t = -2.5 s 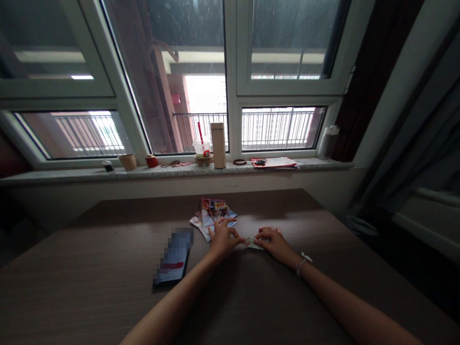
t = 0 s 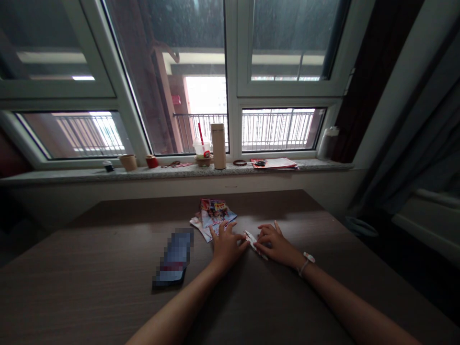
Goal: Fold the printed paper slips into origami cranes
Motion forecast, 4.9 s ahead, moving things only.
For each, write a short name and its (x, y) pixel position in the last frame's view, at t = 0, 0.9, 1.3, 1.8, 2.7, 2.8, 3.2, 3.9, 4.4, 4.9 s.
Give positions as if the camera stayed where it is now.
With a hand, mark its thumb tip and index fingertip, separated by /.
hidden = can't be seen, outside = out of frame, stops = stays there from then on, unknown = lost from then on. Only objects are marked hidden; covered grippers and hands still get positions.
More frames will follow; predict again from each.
left hand: (247, 243)/(246, 239) (250, 245)/(253, 240) (251, 245)/(251, 239) (251, 245)/(249, 235) (250, 245)/(249, 230) (250, 245)/(251, 235) (250, 242)/(249, 233) (248, 241)/(248, 235) (250, 241)/(247, 232) (251, 244)/(248, 231)
right hand: (256, 246)/(256, 250) (256, 246)/(257, 244) (256, 246)/(257, 244) (256, 247)/(257, 244) (256, 246)/(257, 244) (256, 246)/(256, 243) (256, 245)/(257, 243) (254, 242)/(253, 240) (254, 246)/(253, 241) (261, 263)/(253, 239)

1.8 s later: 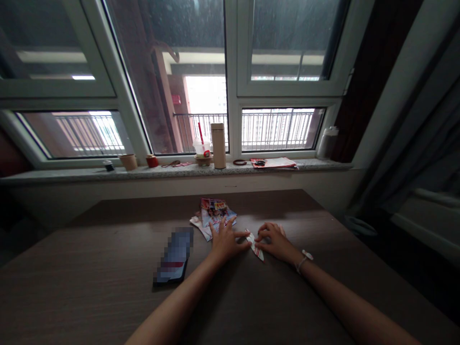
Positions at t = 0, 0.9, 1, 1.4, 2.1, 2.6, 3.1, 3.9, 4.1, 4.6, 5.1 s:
left hand: (251, 244)/(248, 234) (250, 243)/(249, 229) (250, 244)/(250, 234) (249, 241)/(248, 232) (248, 240)/(247, 234) (249, 240)/(247, 231) (250, 243)/(247, 230) (252, 248)/(250, 234) (254, 252)/(250, 233) (253, 256)/(250, 234) (252, 255)/(249, 237)
right hand: (255, 245)/(256, 243) (256, 245)/(256, 243) (255, 245)/(256, 242) (255, 244)/(256, 242) (254, 240)/(253, 239) (253, 245)/(253, 239) (261, 261)/(252, 238) (255, 249)/(254, 239) (256, 253)/(254, 239) (258, 261)/(254, 238) (258, 245)/(254, 239)

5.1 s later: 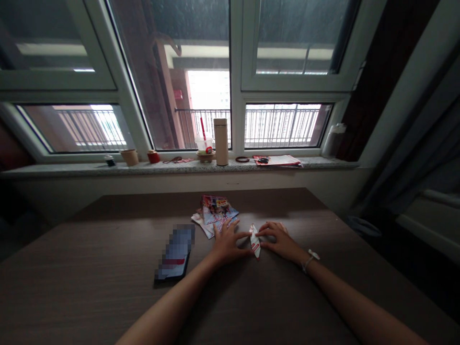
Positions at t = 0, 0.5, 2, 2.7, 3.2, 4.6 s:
left hand: (254, 254)/(251, 235) (253, 244)/(250, 236) (250, 238)/(251, 239) stops
right hand: (260, 243)/(257, 237) (260, 240)/(257, 239) (258, 239)/(256, 241) (257, 235)/(257, 239) stops

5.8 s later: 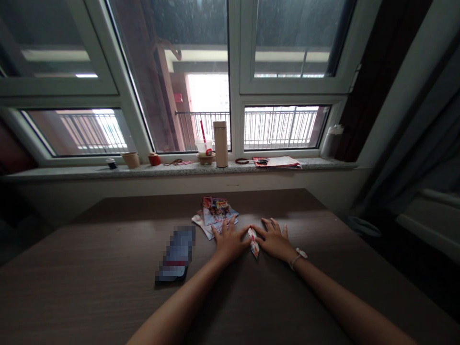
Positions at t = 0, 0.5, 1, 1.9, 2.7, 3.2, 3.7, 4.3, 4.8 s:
partly folded printed paper crane: (254, 242) (253, 243) (253, 243) (254, 243) (255, 242) (254, 242) (252, 240) (252, 231) (252, 233)
left hand: (252, 238)/(250, 226) (250, 238)/(249, 235) (252, 238)/(249, 234) (251, 238)/(248, 235) (251, 238)/(251, 230) (248, 239)/(248, 232) (246, 238)/(245, 233) (243, 232)/(242, 224) (245, 234)/(247, 232)
right hand: (255, 238)/(252, 226) (256, 237)/(254, 234) (253, 236)/(254, 234) (254, 237)/(252, 230) (257, 236)/(256, 233) (257, 237)/(254, 236) (256, 237)/(256, 238) (259, 236)/(259, 237) (256, 236)/(254, 239)

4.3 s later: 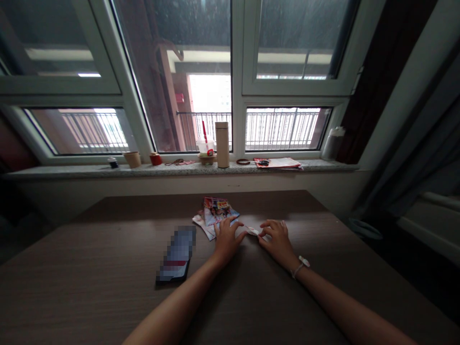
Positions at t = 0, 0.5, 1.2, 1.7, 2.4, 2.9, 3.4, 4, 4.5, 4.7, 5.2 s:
partly folded printed paper crane: (253, 232) (252, 234) (253, 241) (253, 243) (253, 241) (251, 236) stops
left hand: (244, 232)/(243, 225) (246, 235)/(247, 232) (249, 240)/(247, 236) (248, 240)/(250, 232) (247, 241)/(249, 236) (246, 242)/(249, 239) (249, 243)/(250, 242) (249, 235)/(249, 238) (248, 238)/(247, 239) (248, 237)/(247, 239) (250, 237)/(249, 234)

